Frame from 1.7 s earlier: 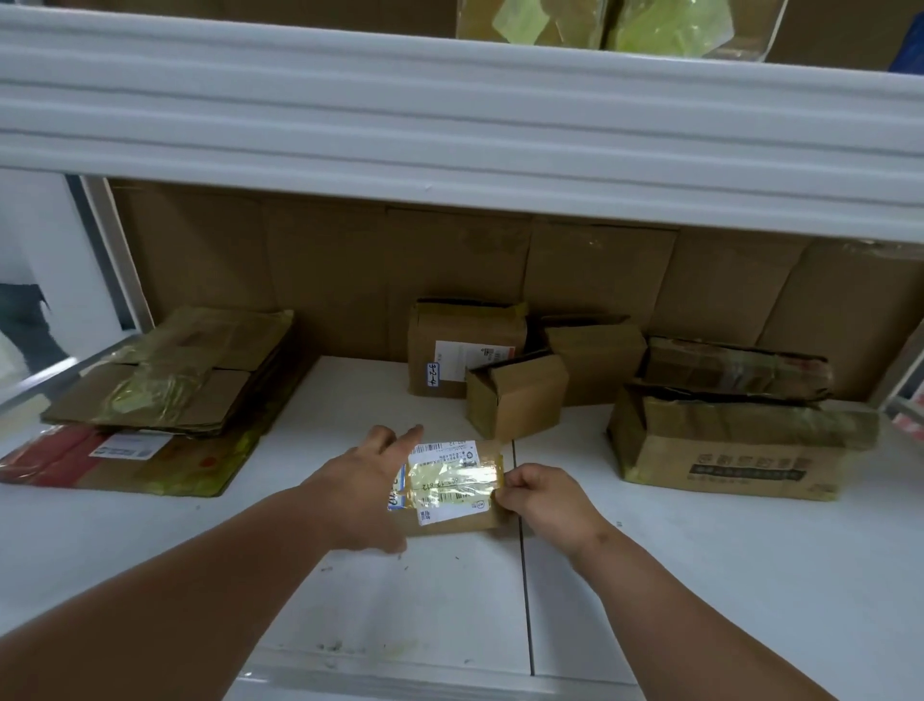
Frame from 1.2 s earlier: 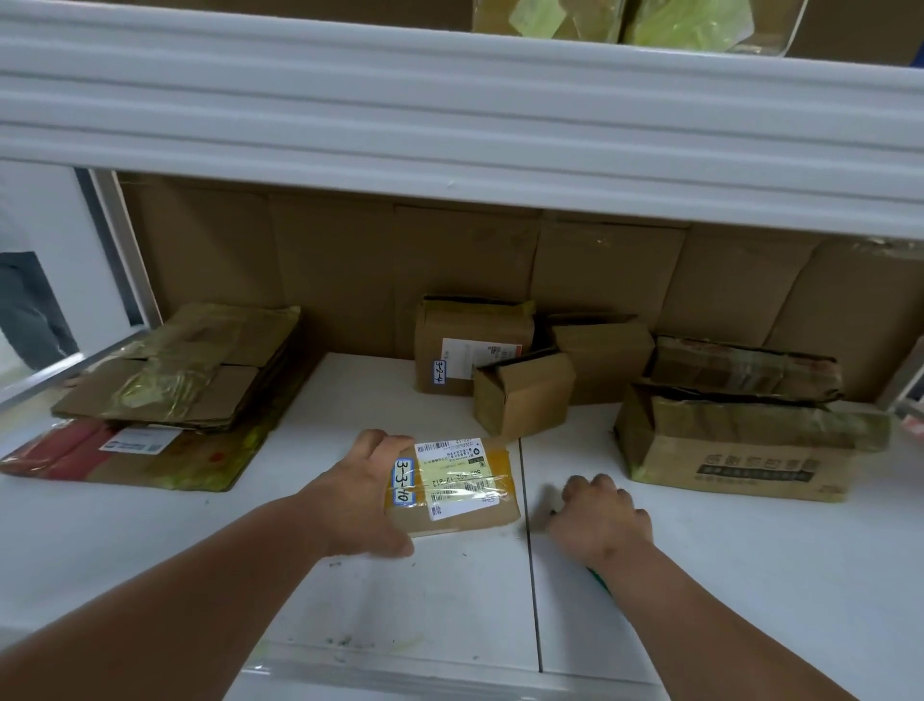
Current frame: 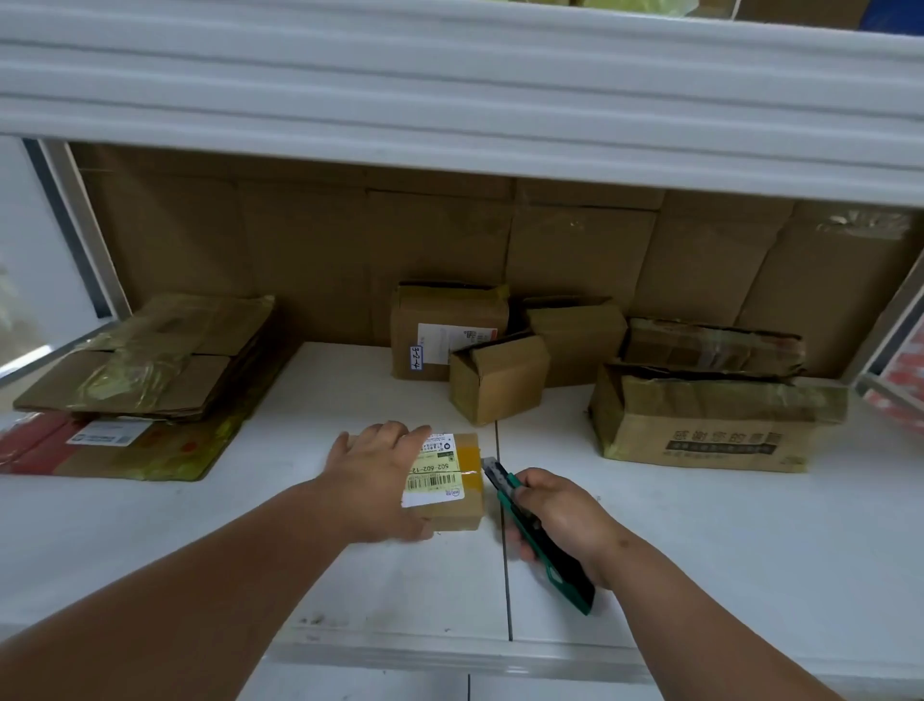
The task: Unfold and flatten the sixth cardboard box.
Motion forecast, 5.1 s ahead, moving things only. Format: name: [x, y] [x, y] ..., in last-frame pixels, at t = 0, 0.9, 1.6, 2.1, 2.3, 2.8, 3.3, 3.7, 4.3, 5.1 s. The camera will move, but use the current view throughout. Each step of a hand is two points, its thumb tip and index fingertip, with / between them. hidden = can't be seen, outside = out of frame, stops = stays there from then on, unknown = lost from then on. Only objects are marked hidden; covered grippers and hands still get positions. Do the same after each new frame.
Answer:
small cardboard box with shipping label and orange tape: [429, 484] [427, 485] [421, 490] [422, 490] [421, 490] [399, 502] [407, 507] stops
green utility knife: [541, 538] [536, 514] [541, 521] [565, 539] [563, 518] [481, 519] [489, 490] [472, 476] [459, 466] [477, 503]
left hand: [435, 522]/[429, 419] [431, 524]/[428, 429] [444, 505]/[427, 431] [444, 500]/[424, 426] [445, 499]/[415, 425] [388, 490]/[377, 426] [404, 540]/[390, 443] [377, 560]/[387, 447] [385, 554]/[388, 448] [385, 554]/[386, 449]
right hand: [519, 491]/[502, 501] [500, 467]/[489, 455] [489, 514]/[474, 477] [516, 537]/[499, 509] [512, 495]/[518, 473] [431, 492]/[448, 457] [459, 463]/[455, 428] [441, 451]/[430, 439] [422, 444]/[426, 438] [433, 507]/[434, 480]

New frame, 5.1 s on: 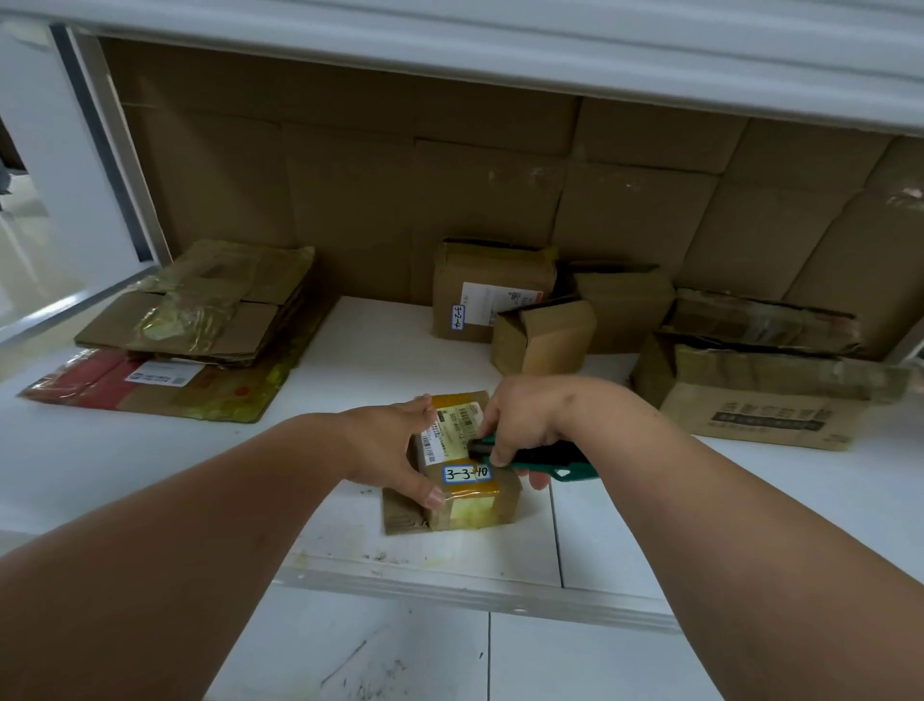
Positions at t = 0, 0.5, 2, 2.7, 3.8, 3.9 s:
small cardboard box with shipping label and orange tape: [462, 463] [463, 465] [480, 458] [475, 459] stops
green utility knife: [534, 460] [581, 503] [606, 499] [617, 524] [611, 456] [590, 464]
left hand: [444, 501]/[437, 404] [456, 506]/[434, 404] [529, 462]/[495, 384] [515, 469]/[496, 387] [481, 467]/[483, 407] [480, 466]/[482, 407]
right hand: [494, 461]/[490, 435] [532, 495]/[501, 466] [554, 459]/[544, 427] [550, 496]/[530, 465] [600, 455]/[594, 455] [582, 450]/[581, 424]

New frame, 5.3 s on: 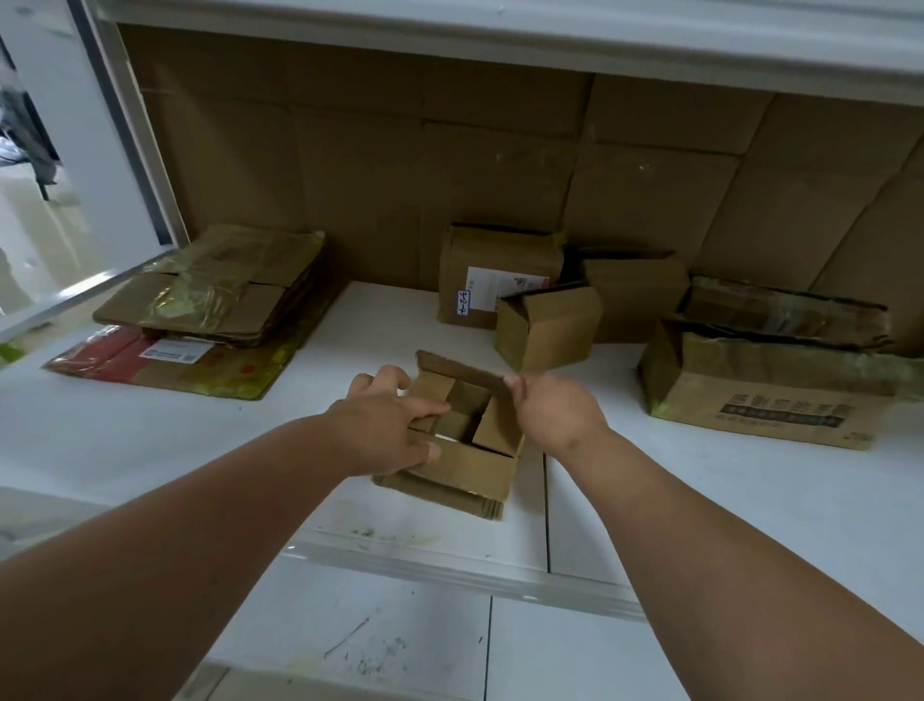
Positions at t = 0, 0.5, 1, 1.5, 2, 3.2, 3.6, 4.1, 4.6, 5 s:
small cardboard box with shipping label and orange tape: [455, 434] [452, 430] [457, 426] [461, 388] [456, 368] [444, 394] [453, 416] [443, 411] [433, 411] [432, 401]
left hand: [440, 444]/[449, 400] [441, 451]/[445, 402] [442, 444]/[416, 356] [421, 374]/[392, 291] [393, 332]/[364, 265] [420, 307]/[382, 260] [449, 384]/[475, 376] [420, 371]/[427, 353] [427, 396]/[439, 330] [433, 395]/[419, 296]
right hand: [511, 372]/[517, 402] [489, 369]/[508, 376] [524, 408]/[533, 382] [525, 374]/[539, 346] [518, 360]/[536, 326] [509, 363]/[503, 353] [533, 400]/[528, 374] [489, 380]/[517, 356] [451, 395]/[494, 342] [487, 356]/[483, 357]

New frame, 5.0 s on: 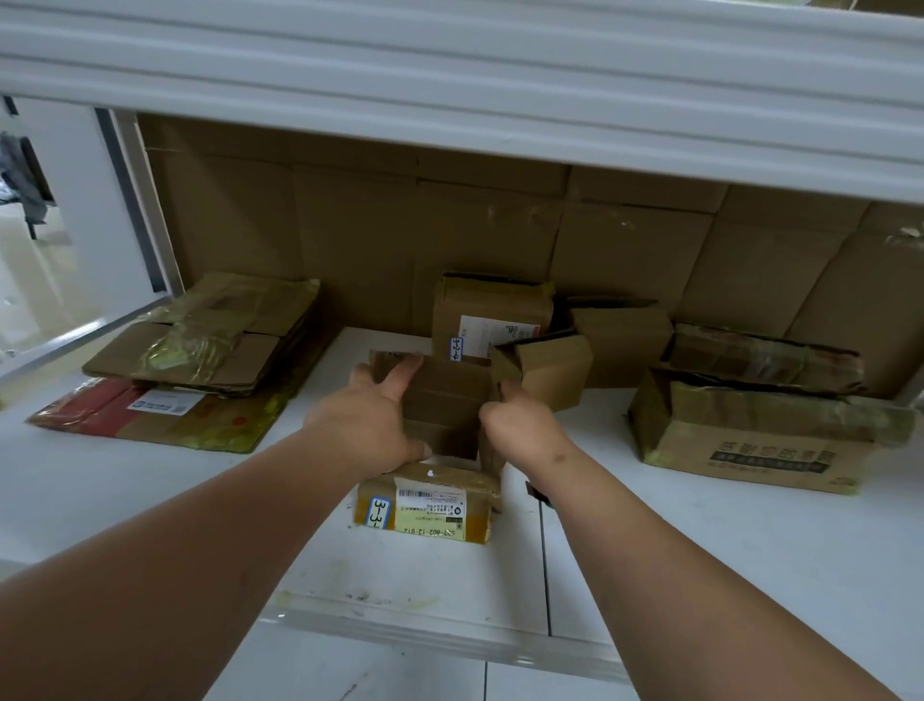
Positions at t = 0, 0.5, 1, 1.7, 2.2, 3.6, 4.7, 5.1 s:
small cardboard box with shipping label and orange tape: [430, 455] [448, 455] [404, 393] [407, 504] [419, 498] [418, 501] [425, 517] [392, 497]
left hand: [431, 449]/[417, 350] [393, 385]/[400, 330] [354, 380]/[328, 298] [382, 492]/[380, 446] [418, 496]/[408, 446] [416, 496]/[419, 453] [395, 514]/[390, 456] [362, 490]/[336, 435]
right hand: [484, 409]/[480, 410] [500, 437]/[490, 406] [455, 403]/[423, 366] [437, 481]/[426, 481] [427, 497]/[436, 451] [425, 502]/[435, 457] [434, 516]/[462, 474] [431, 456]/[436, 459]

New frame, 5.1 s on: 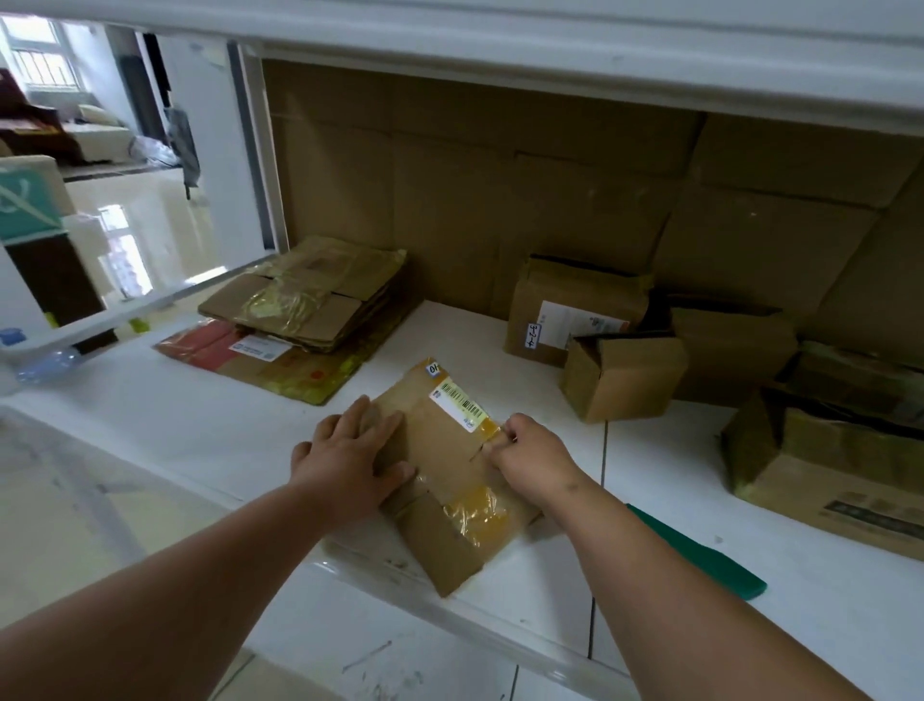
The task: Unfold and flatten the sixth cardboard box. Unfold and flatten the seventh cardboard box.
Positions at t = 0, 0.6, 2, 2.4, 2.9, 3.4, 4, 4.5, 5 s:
small cardboard box with shipping label and orange tape: [440, 474] [373, 330] [326, 287] [328, 288] [307, 274] stops
small plain cardboard box with yellowish tape: [624, 376] [624, 376] [624, 376] [624, 376] [624, 376] [621, 375] [588, 377] [488, 429] [451, 454]
left hand: [414, 461]/[398, 402] [316, 373]/[292, 287] [293, 309]/[298, 290] [295, 312]/[301, 292] [366, 301]/[365, 275] [503, 371]/[495, 333] [533, 402]/[525, 326] [480, 436]/[483, 335] [404, 492]/[423, 423]
right hand: [488, 441]/[492, 445] [389, 370]/[404, 329] [291, 316]/[321, 291] [288, 321]/[315, 297] [404, 339]/[412, 318] [585, 411]/[593, 340] [612, 401]/[607, 371] [539, 397]/[533, 390] [474, 457]/[467, 449]

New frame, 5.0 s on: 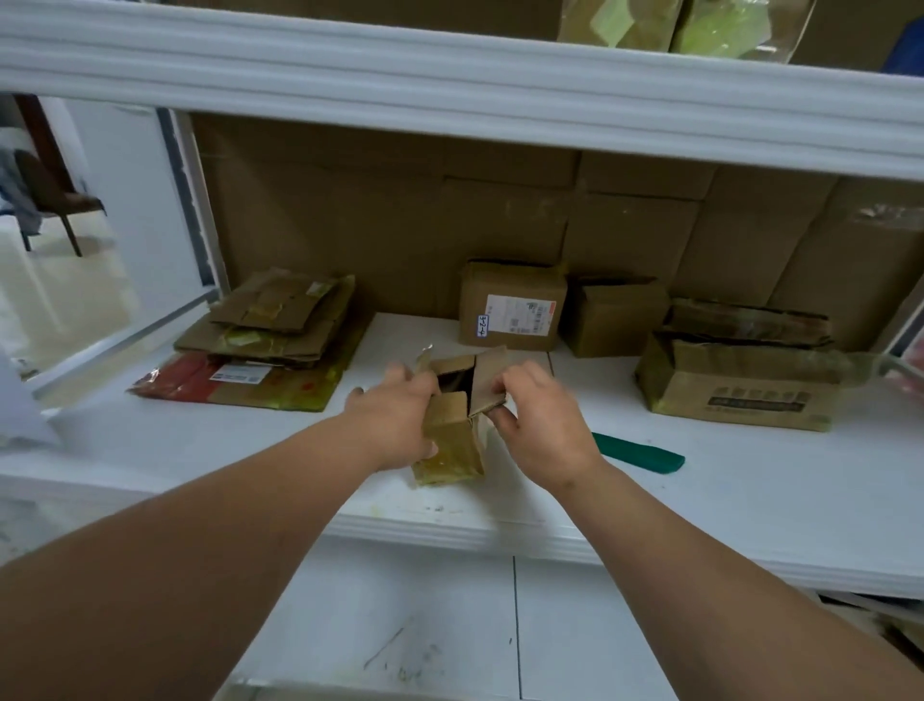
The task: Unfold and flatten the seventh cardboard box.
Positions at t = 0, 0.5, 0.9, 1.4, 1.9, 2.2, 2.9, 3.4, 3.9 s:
green utility knife: [624, 451] [624, 451] [624, 451] [624, 451] [624, 451] [628, 453] [573, 447] [576, 467] [576, 477]
small plain cardboard box with yellowish tape: [455, 419] [497, 436] [494, 430] [516, 405] [491, 435] [481, 434] [479, 432] stops
left hand: [436, 446]/[436, 393] [471, 447]/[494, 419] [470, 446]/[483, 419] [474, 366]/[459, 372] [432, 375]/[434, 338] [517, 439]/[517, 400] [521, 437]/[508, 401] [519, 428]/[504, 393] [518, 427]/[505, 392]
right hand: [488, 404]/[485, 397] [544, 411]/[543, 413] [536, 383]/[547, 402] [584, 360]/[561, 385] [537, 436]/[543, 406] [576, 419]/[568, 418] [602, 446]/[586, 426] [598, 458]/[581, 449] [598, 457]/[577, 455]

